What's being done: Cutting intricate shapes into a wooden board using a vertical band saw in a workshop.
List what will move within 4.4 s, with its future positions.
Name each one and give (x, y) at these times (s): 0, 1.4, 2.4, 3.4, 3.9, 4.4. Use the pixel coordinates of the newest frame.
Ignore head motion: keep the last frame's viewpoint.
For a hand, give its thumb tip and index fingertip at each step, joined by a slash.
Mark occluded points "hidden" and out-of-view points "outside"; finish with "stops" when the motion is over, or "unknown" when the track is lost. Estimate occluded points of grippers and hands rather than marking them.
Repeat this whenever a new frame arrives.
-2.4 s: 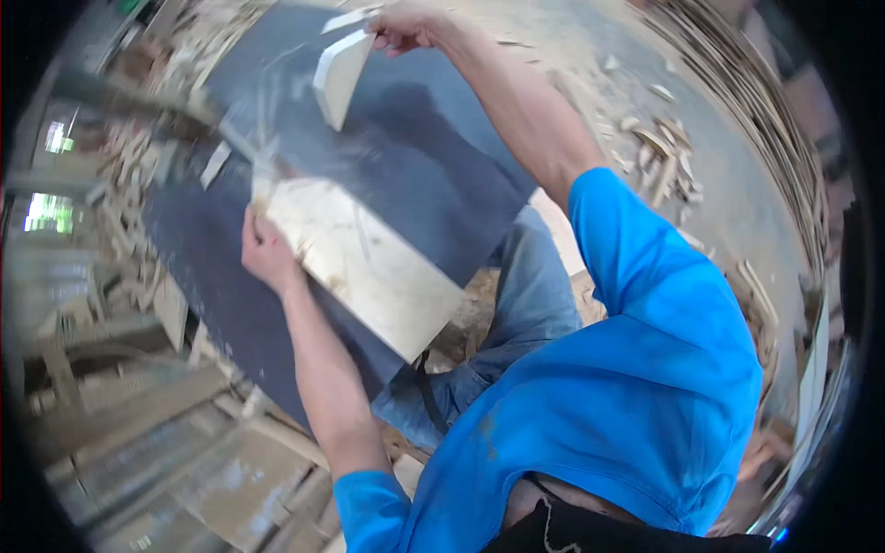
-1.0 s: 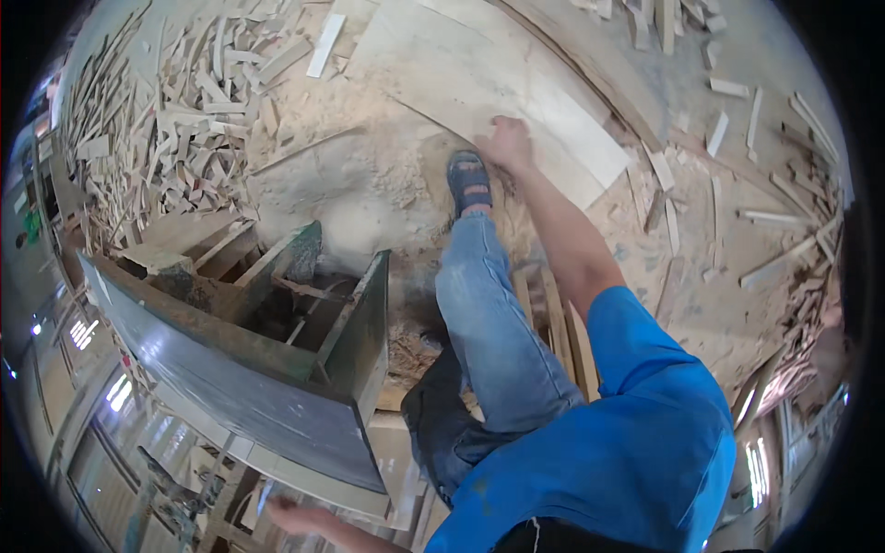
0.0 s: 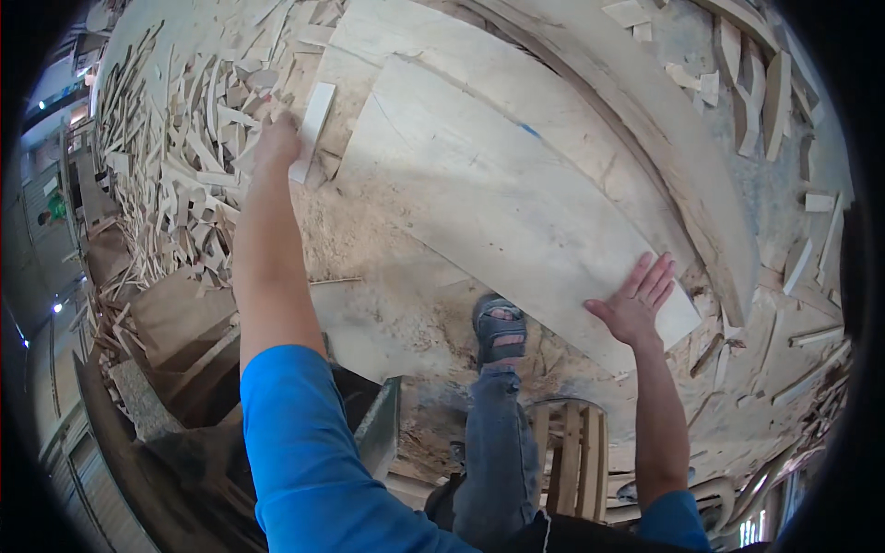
right hand: (591, 303)/(654, 256) (581, 378)/(580, 362) outside outside outside outside

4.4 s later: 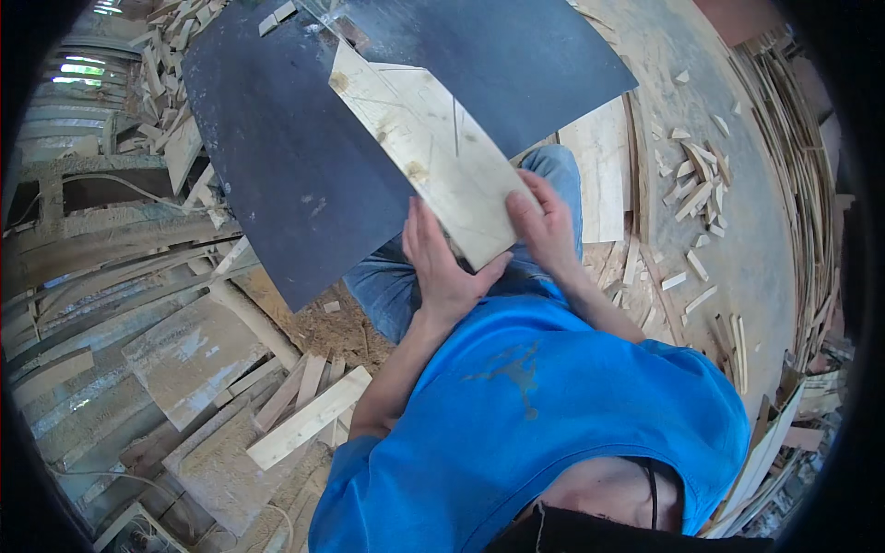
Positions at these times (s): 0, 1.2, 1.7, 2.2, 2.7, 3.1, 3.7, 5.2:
pale wooden board with pencil lines and saw cuts: (429, 152) (495, 110) (498, 114) (500, 111) (502, 116) (498, 128) (493, 161) (480, 176)
short flat wooden offcut: hidden (330, 43) (328, 41) (332, 40) (330, 46) (330, 46) (186, 20) hidden
left hand: (503, 258)/(425, 200) (519, 176)/(470, 117) (521, 181)/(470, 121) (524, 182)/(475, 119) (525, 175)/(472, 117) (309, 111)/(298, 92) (176, 68)/(171, 63) (521, 309)/(462, 244)
right hand: (512, 196)/(510, 176) (607, 114)/(599, 124) (603, 117)/(596, 128) (607, 115)/(600, 128) (605, 128)/(599, 145) (604, 162)/(600, 175) (569, 233)/(578, 233) (533, 266)/(515, 230)

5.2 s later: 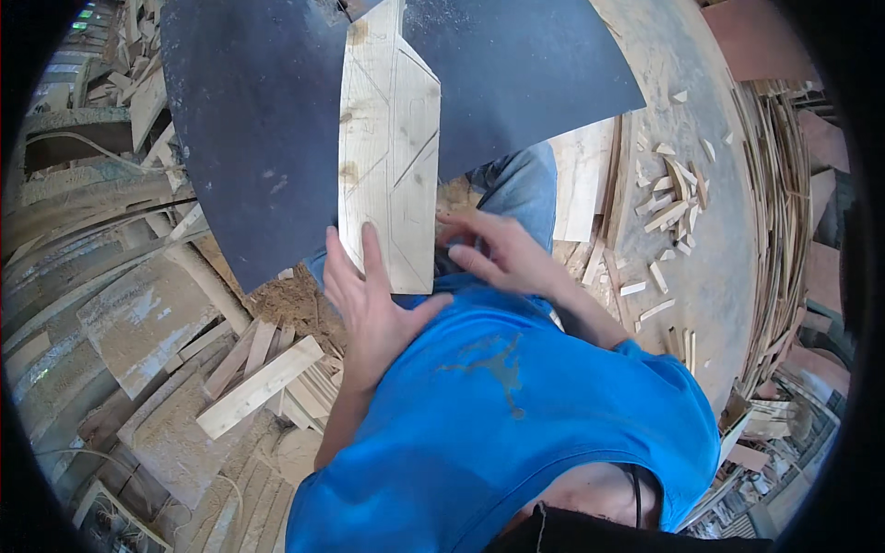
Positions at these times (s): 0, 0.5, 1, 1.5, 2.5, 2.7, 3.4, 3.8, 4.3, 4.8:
pale wooden board with pencil lines and saw cuts: (390, 149) (381, 135) (374, 130) (372, 115) (366, 106) (366, 107) (363, 100) (364, 103) (360, 102) (357, 101)
left hand: (442, 303)/(379, 225) (418, 259)/(353, 215) (410, 251)/(347, 204) (408, 232)/(346, 184) (403, 222)/(340, 173) (404, 223)/(341, 174) (403, 215)/(338, 165) (394, 224)/(332, 169) (388, 220)/(327, 165) (389, 218)/(327, 163)
right hand: (456, 259)/(442, 215) (411, 48)/(408, 34) (418, 36)/(411, 32) (413, 23)/(406, 20) (402, 13)/(396, 9) (403, 15)/(397, 12) (400, 5)/(396, 4) (403, 10)/(400, 10) (400, 7)/(401, 6) (399, 5)/(399, 3)

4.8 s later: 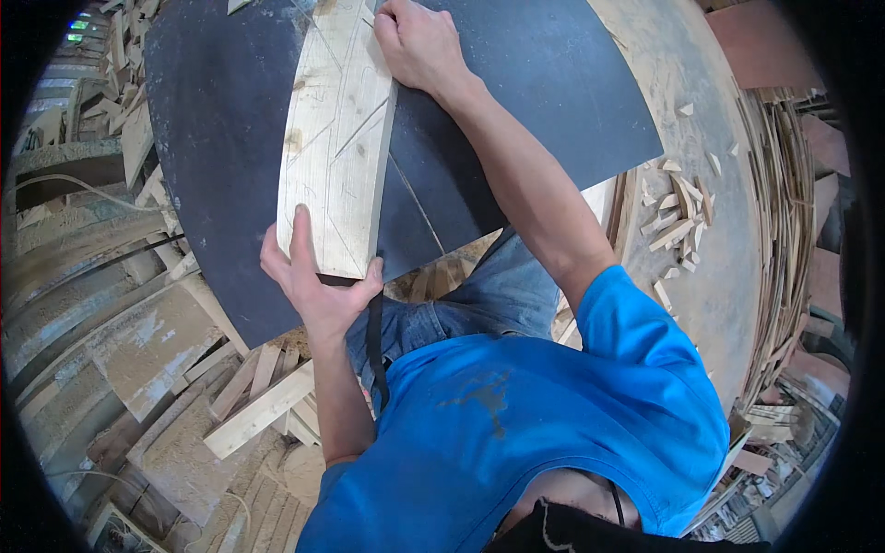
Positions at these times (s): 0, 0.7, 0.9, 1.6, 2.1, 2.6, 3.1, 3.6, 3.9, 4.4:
pale wooden board with pencil lines and saw cuts: (336, 135) (334, 132) (333, 130) (333, 124) (338, 116) (331, 110) (328, 108) stops
left hand: (376, 265)/(305, 209) (368, 262)/(299, 204) (368, 261)/(299, 202) (370, 254)/(299, 196) (372, 254)/(303, 195) (368, 244)/(296, 185) (363, 238)/(292, 182) (360, 244)/(291, 183) (356, 239)/(289, 180) (358, 234)/(287, 175)
right hand: (381, 22)/(382, 21) (377, 20)/(383, 22) (378, 18)/(384, 21) (375, 14)/(380, 15) (379, 10)/(379, 11) (372, 8)/(376, 10) (370, 5)/(374, 6) (372, 8)/(377, 11) (370, 6)/(377, 9) (368, 2)/(377, 4)

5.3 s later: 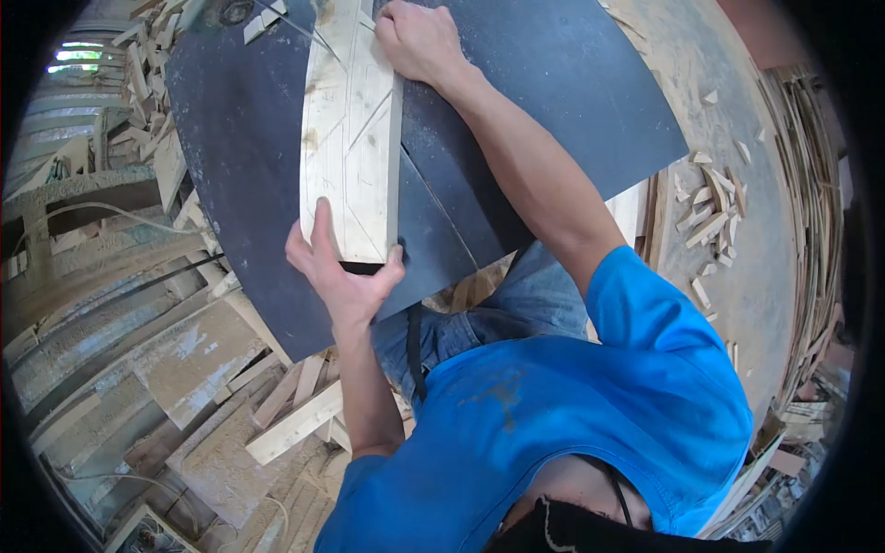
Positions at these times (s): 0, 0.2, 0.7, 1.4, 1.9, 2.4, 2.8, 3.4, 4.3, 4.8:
pale wooden board with pencil lines and saw cuts: (350, 127) (349, 121) (346, 116) (341, 113) (340, 109) (336, 106) (342, 110) (392, 189) (445, 237) (450, 197)
left hand: (392, 252)/(321, 200) (393, 250)/(324, 198) (389, 240)/(317, 191) (385, 237)/(314, 186) (383, 229)/(310, 182) (378, 225)/(307, 180) (386, 235)/(319, 187) (428, 315)/(364, 271) (492, 350)/(413, 287) (498, 320)/(420, 239)
right hand: (381, 24)/(382, 23) (380, 22)/(382, 23) (375, 19)/(382, 18) (372, 16)/(381, 17) (369, 16)/(379, 15) (367, 10)/(377, 13) (383, 23)/(386, 21) (439, 95)/(446, 90) (518, 316)/(527, 267) (531, 274)/(536, 226)

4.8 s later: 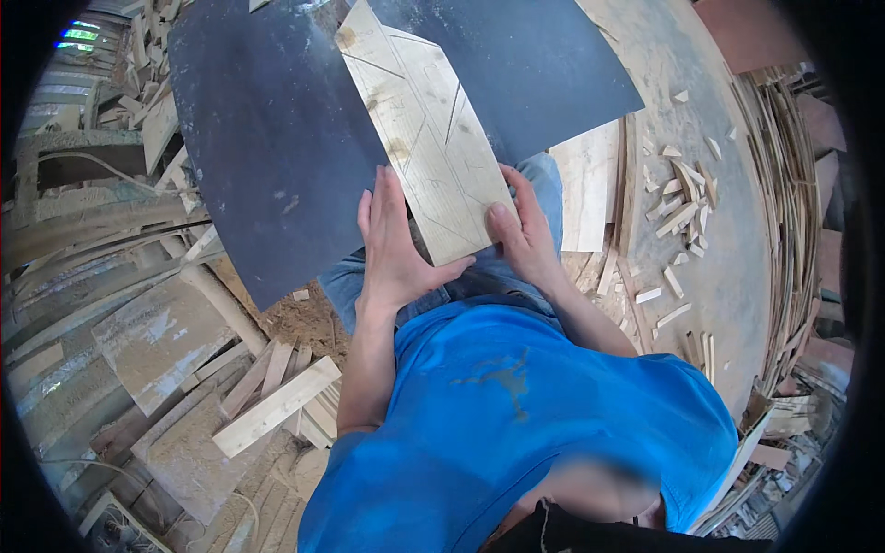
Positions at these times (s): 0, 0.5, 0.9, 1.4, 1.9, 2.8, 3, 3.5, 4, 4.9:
pale wooden board with pencil lines and saw cuts: (420, 135) (419, 113) (418, 111) (417, 108) (416, 102) (413, 93) (414, 89) (416, 87) (413, 78) (408, 75)
right hand: (495, 207)/(500, 168) (491, 185)/(504, 149) (475, 158)/(482, 99) (473, 153)/(481, 94) (474, 148)/(481, 88) (469, 136)/(478, 79) (469, 131)/(477, 76) (479, 130)/(481, 74) (473, 118)/(473, 63) (465, 112)/(467, 61)

